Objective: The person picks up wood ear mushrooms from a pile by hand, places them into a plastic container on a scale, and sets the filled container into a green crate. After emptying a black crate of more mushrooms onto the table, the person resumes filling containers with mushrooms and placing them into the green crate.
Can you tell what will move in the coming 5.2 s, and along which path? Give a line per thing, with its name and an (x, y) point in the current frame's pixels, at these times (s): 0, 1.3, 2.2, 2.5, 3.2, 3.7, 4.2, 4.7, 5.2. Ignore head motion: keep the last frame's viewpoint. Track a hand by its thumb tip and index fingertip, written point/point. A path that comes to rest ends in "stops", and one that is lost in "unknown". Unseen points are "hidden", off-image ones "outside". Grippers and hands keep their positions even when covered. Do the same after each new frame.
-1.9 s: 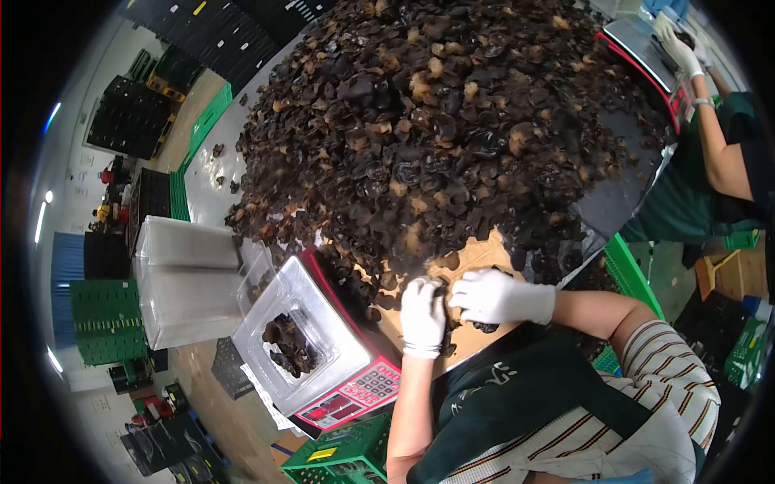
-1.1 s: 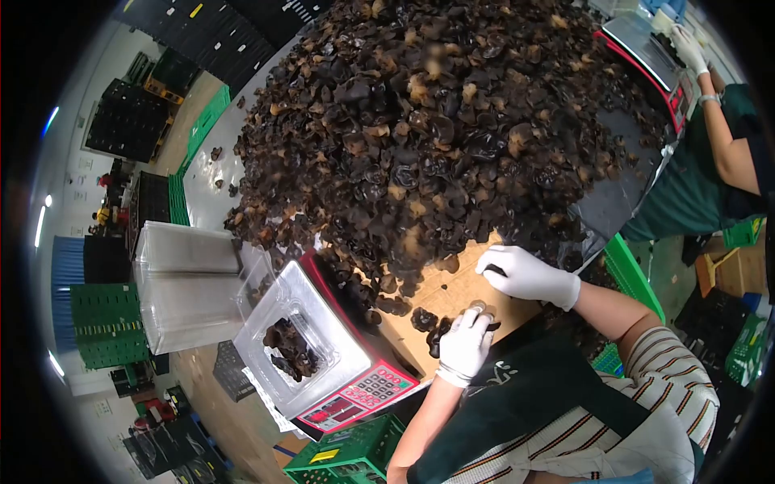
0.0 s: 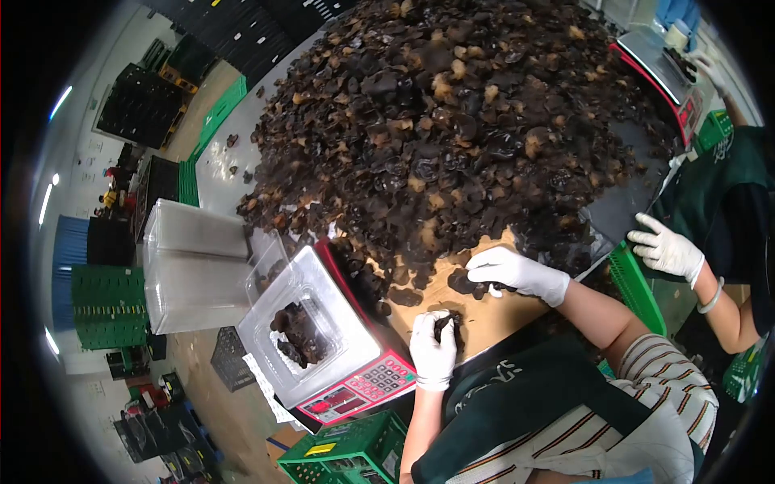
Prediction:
handful of wood ear mushrooms: (446, 327) (267, 357) hidden hidden hidden hidden hidden hidden hidden
handful of wood ear mushrooms: hidden hidden (478, 303) (463, 313) (422, 307) (445, 308) (468, 308) (451, 322) (322, 368)
left hand: (447, 323)/(444, 316) (254, 383)/(251, 369) (429, 338)/(433, 326) (446, 325)/(440, 301) (433, 307)/(431, 302) (435, 325)/(445, 300) (472, 311)/(461, 292) (464, 326)/(448, 319) (334, 371)/(309, 352)
right hand: (471, 274)/(467, 279) (412, 343)/(404, 335) (496, 294)/(479, 286) (486, 312)/(470, 298) (478, 249)/(464, 227) (512, 285)/(496, 281) (492, 292)/(491, 278) (510, 267)/(502, 257) (390, 330)/(362, 313)

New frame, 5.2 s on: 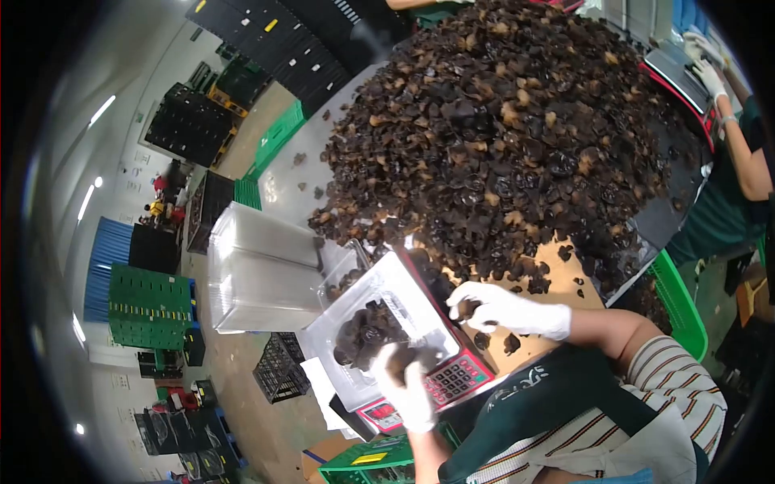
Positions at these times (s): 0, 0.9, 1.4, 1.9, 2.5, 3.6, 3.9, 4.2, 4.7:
handful of wood ear mushrooms: hidden hidden hidden hidden hidden (534, 284) (522, 310) (512, 329) (401, 388)
left hand: (416, 364)/(394, 345) (380, 340)/(357, 323) unknown
right hand: (474, 323)/(449, 307) (436, 334)/(418, 323) unknown

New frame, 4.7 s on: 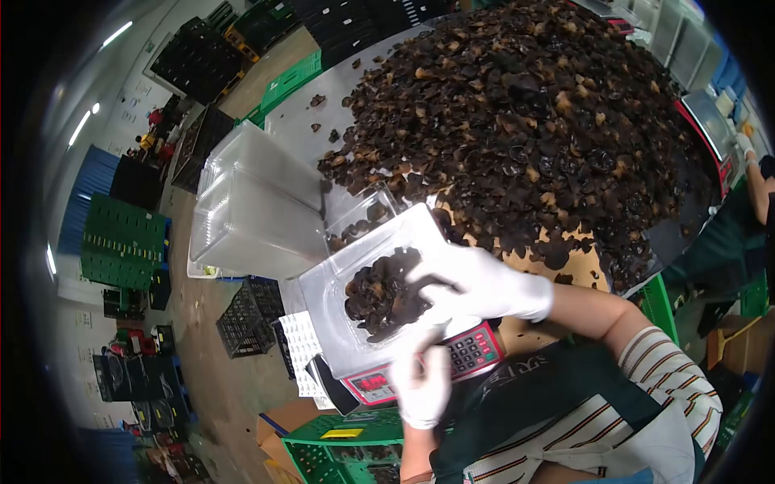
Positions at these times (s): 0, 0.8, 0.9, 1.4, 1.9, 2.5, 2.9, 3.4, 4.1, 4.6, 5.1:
clear plastic clamshell container: (384, 286) (384, 286) (384, 286) (384, 286) (384, 286) (384, 286) (395, 278) (390, 303) (415, 310) (432, 331) (453, 375)
wood ear mushroom piece: hidden hidden hidden (477, 265) (424, 275) hidden hidden hidden hidden hidden hidden
left hand: (438, 350)/(431, 328) (305, 343)/(297, 325) (300, 347)/(294, 329) (367, 327)/(342, 301) (385, 325)/(380, 321) (332, 348)/(305, 330) (402, 326)/(350, 275) (320, 352)/(334, 327) (387, 362)/(382, 361) (424, 383)/(399, 359) (412, 393)/(398, 394)
right hand: (430, 292)/(417, 280) (495, 291)/(494, 287) (495, 298)/(493, 291) (488, 275)/(474, 260) (432, 286)/(405, 257) (471, 242)/(440, 228) (413, 219)/(401, 199) (441, 290)/(427, 269) (471, 306)/(462, 281) (491, 301)/(479, 292) (474, 317)/(477, 317)

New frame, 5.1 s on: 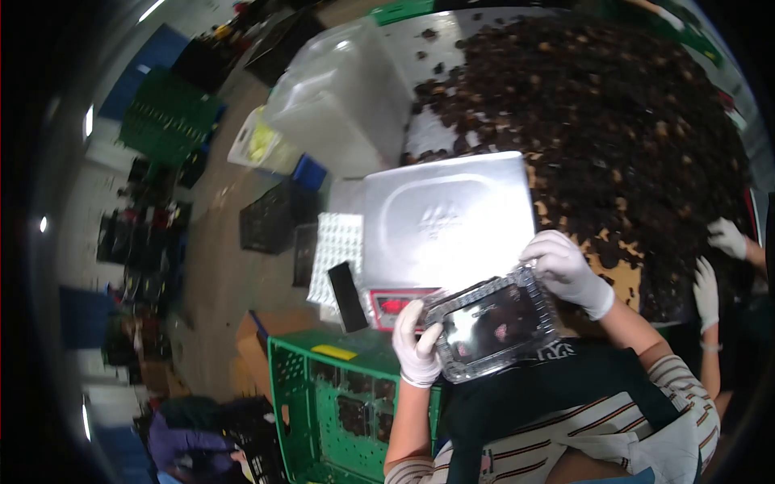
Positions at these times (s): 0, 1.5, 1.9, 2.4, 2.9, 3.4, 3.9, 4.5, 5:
clear plastic clamshell container: (489, 324) (324, 404) hidden hidden hidden hidden hidden hidden hidden
clear plastic clamshell container: hidden hidden hidden hidden hidden (268, 31) (444, 217) (448, 226) (448, 226)
left hand: (443, 328)/(436, 322) (324, 399)/(308, 405) (254, 289)/(254, 296) (277, 96)/(263, 92) (274, 92)/(261, 92) (294, 95)/(285, 93) (420, 231)/(402, 220) (581, 316)/(590, 289) (589, 260)/(591, 229)
right hand: (535, 273)/(541, 272) (480, 232)/(476, 227) (524, 228)/(520, 224) (604, 295)/(595, 291) (598, 311)/(591, 309) (607, 265)/(605, 252) (599, 311)/(599, 301) (604, 259)/(606, 257) (657, 282)/(657, 275)

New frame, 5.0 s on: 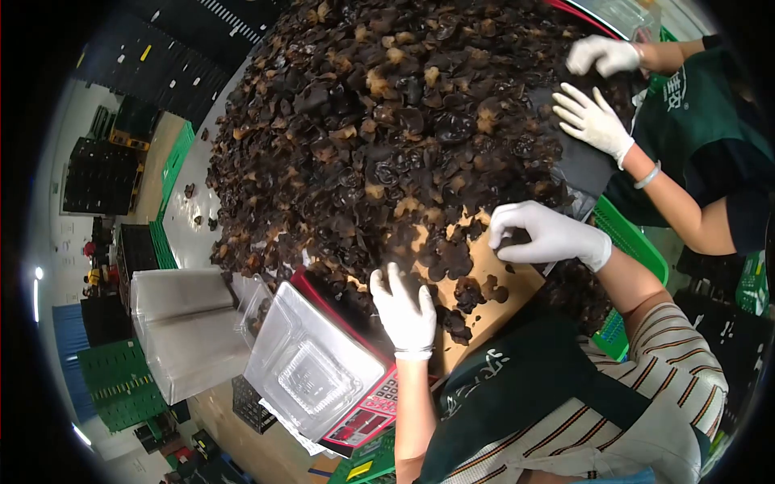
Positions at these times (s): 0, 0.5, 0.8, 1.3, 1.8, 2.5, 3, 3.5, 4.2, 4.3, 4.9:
handful of wood ear mushrooms: hidden hidden hidden hidden hidden hidden (482, 285) (451, 267) (436, 268) (409, 287) (291, 405)
handful of wood ear mushrooms: hidden (454, 329) (455, 330) (452, 329) (461, 322) (447, 345) (449, 316) (434, 289) (324, 410) (293, 424) (300, 413)
left hand: (424, 290)/(396, 267) (468, 343)/(435, 310) (469, 341)/(435, 303) (471, 340)/(432, 309) (478, 339)/(444, 305) (461, 355)/(442, 336) (466, 333)/(441, 310) (448, 296)/(425, 276) (334, 400)/(310, 394) (300, 413)/(281, 407) (283, 422)/(272, 406)
right hand: (502, 256)/(496, 248) (522, 290)/(509, 289) (525, 304)/(516, 288) (554, 306)/(549, 296) (507, 315)/(490, 304) (472, 264)/(466, 258) (502, 343)/(488, 326) (464, 286)/(450, 265) (436, 227)/(410, 243) (408, 248)/(381, 264) (295, 412)/(279, 400)

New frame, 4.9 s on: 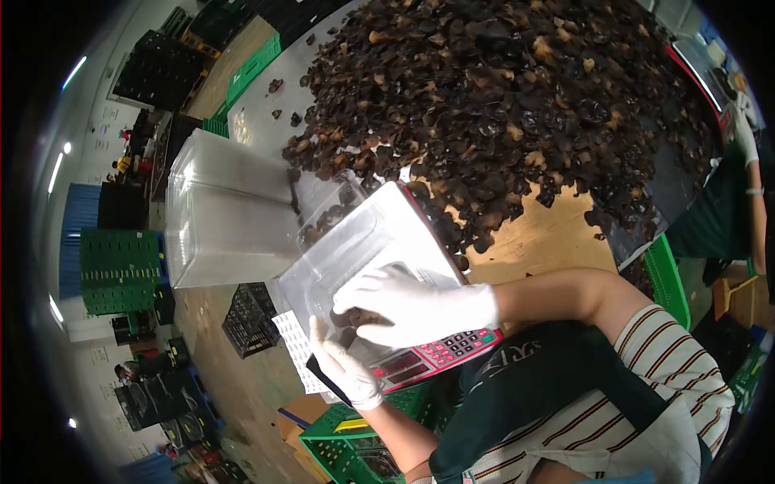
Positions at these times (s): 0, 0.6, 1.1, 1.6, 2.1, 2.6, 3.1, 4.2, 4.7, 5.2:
handful of wood ear mushrooms: (367, 315) (384, 307) stops
handful of wood ear mushrooms: (364, 331) (388, 315) (382, 322) hidden hidden hidden hidden hidden hidden hidden
large wood ear mushroom piece: hidden hidden hidden (368, 303) (332, 310) (500, 310) (493, 329) (373, 297) hidden hidden
left hand: (323, 341)/(311, 320) (393, 330)/(372, 306) (518, 335)/(522, 317) (377, 319)/(375, 307) (329, 330)/(314, 325) (482, 340)/(459, 325) (458, 354)/(451, 334) (515, 352)/(524, 335) (604, 297)/(607, 269) (566, 203)/(558, 179)
right hand: (364, 326)/(346, 307) (508, 305)/(507, 295) (608, 316)/(604, 312) (591, 296)/(585, 283) (611, 279)/(605, 267) (524, 320)/(501, 283) (492, 334)/(473, 313) (427, 318)/(396, 273) (658, 208)/(658, 192) (591, 240)/(595, 208)

